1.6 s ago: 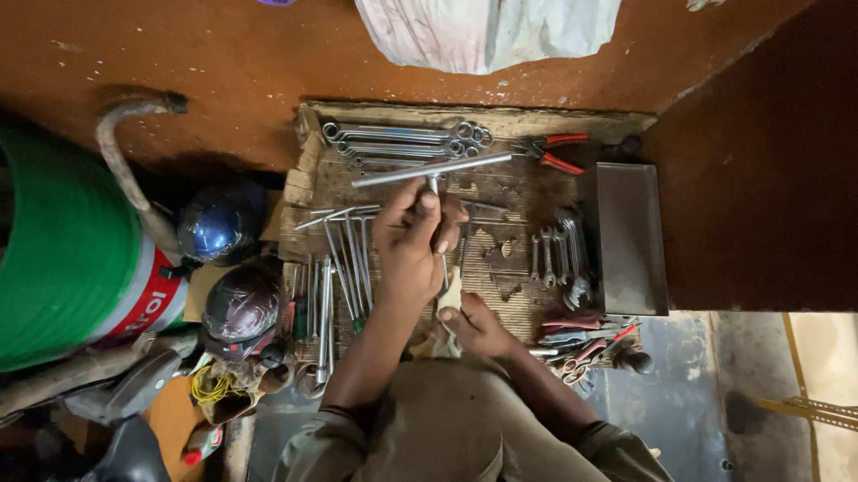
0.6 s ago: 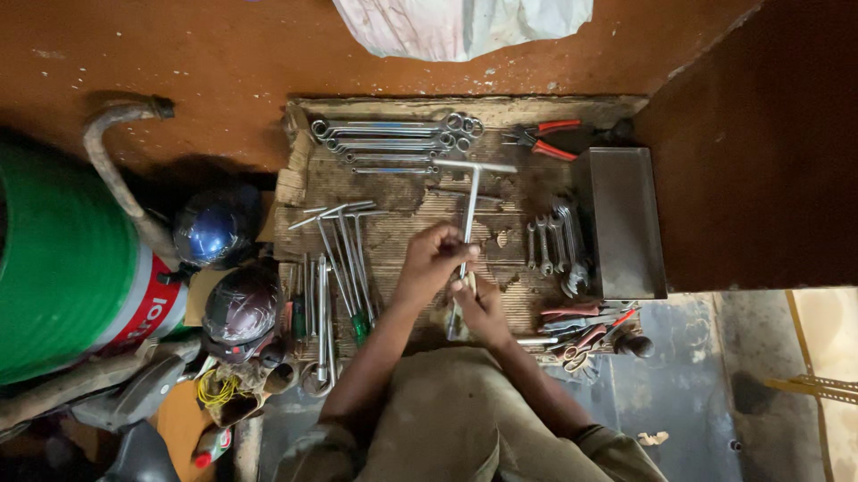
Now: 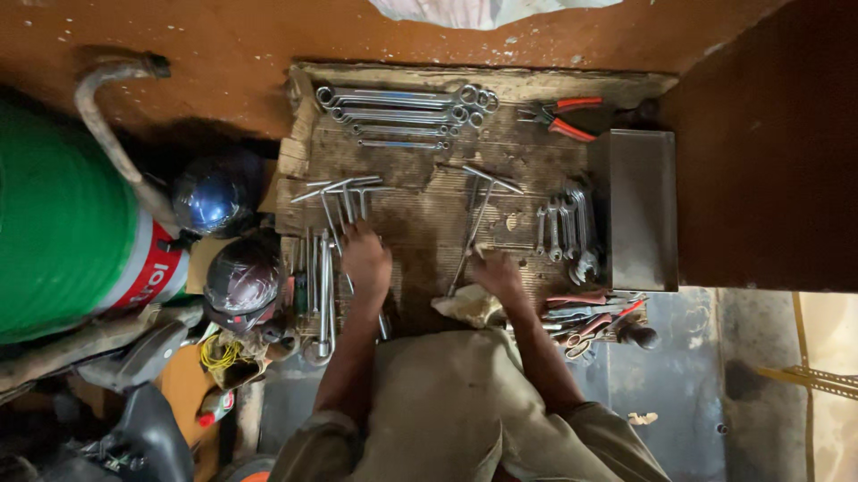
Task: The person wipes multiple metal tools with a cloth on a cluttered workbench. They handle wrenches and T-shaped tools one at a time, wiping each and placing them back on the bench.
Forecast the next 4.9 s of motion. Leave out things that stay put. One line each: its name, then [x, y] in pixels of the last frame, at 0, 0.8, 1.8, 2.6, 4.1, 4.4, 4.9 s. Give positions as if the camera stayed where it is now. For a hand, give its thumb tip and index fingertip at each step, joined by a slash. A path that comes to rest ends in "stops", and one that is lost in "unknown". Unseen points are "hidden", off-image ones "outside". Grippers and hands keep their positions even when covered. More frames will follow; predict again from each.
pale yellow cloth: [468, 307] [471, 224] [573, 143] [549, 171] [474, 247] [472, 249] [476, 259]
steel T-handle socket wrench: [367, 248] [428, 224] [526, 207] [537, 181] [458, 218] [447, 217] [456, 200]
left hand: [382, 243]/[366, 224] [430, 215]/[430, 223] [487, 248]/[496, 215] [482, 247]/[492, 226] [441, 175]/[462, 162] [426, 169]/[448, 164] [429, 139]/[469, 139]
right hand: [468, 250]/[481, 257] [493, 223]/[484, 193] [588, 163]/[570, 115] [530, 189]/[515, 191] [450, 267]/[441, 266] [444, 274]/[439, 269] [444, 287]/[446, 258]

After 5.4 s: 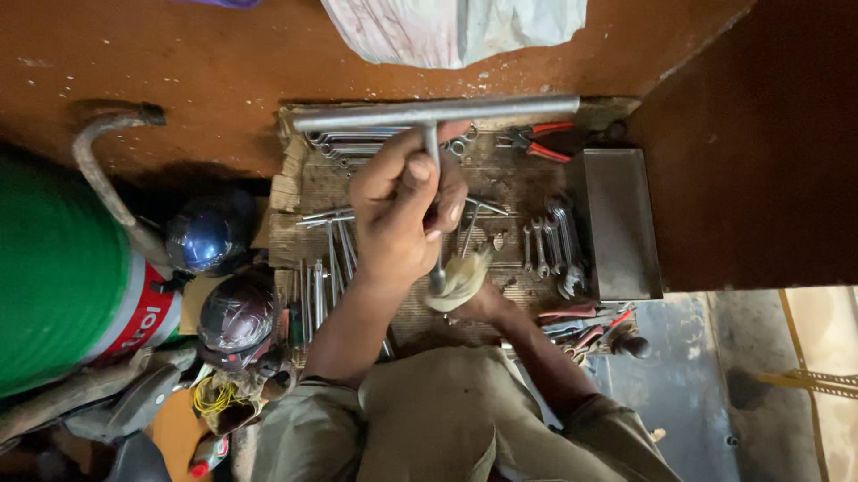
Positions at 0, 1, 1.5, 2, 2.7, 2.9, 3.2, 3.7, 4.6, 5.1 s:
pale yellow cloth: [461, 280] [398, 216] [417, 203] [464, 198] [466, 163] [484, 156] [461, 161] [445, 262] [488, 288] [452, 269]
steel T-handle socket wrench: [436, 208] [429, 245] hidden hidden [480, 204] [484, 194] [462, 164] [326, 166] [479, 265] [479, 265]
steel T-handle socket wrench: [350, 254] [350, 254] [350, 254] [350, 254] [350, 254] [350, 254] [350, 254] [350, 254] [360, 286] [382, 275]
left hand: [421, 170]/[460, 144] [476, 238]/[485, 223] [464, 228]/[450, 199] [420, 210]/[421, 182] [472, 209]/[474, 194] [470, 208]/[474, 194] [450, 172]/[457, 183] [294, 163]/[330, 161] [361, 264]/[343, 245] [378, 241]/[376, 224]
right hand: [446, 303]/[437, 289] [428, 201]/[427, 151] [487, 199]/[482, 152] [572, 183]/[564, 168] [479, 189]/[480, 182] [492, 169]/[488, 166] [462, 195]/[461, 168] [434, 280]/[428, 258] [473, 291]/[493, 278] [473, 255]/[464, 255]

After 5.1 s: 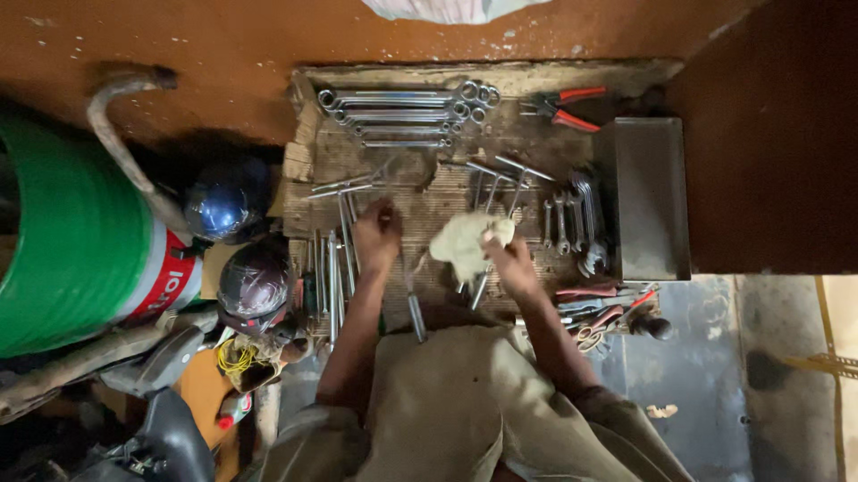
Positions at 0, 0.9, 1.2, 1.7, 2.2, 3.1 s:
pale yellow cloth: [468, 242] [524, 125] [573, 102] [553, 128] [510, 149] [528, 194]
steel T-handle socket wrench: [397, 248] [512, 189] [537, 182] [544, 174] [530, 164] [512, 186]
left hand: [393, 212]/[391, 194] [492, 222]/[494, 198] [502, 227]/[513, 215] [509, 219]/[515, 199] [493, 204]/[503, 189] [545, 149]/[547, 150]
right hand: [490, 229]/[481, 228] [557, 154]/[538, 111] [617, 121]/[608, 116] [591, 120]/[565, 105] [535, 144]/[518, 164] [501, 189]/[488, 166]

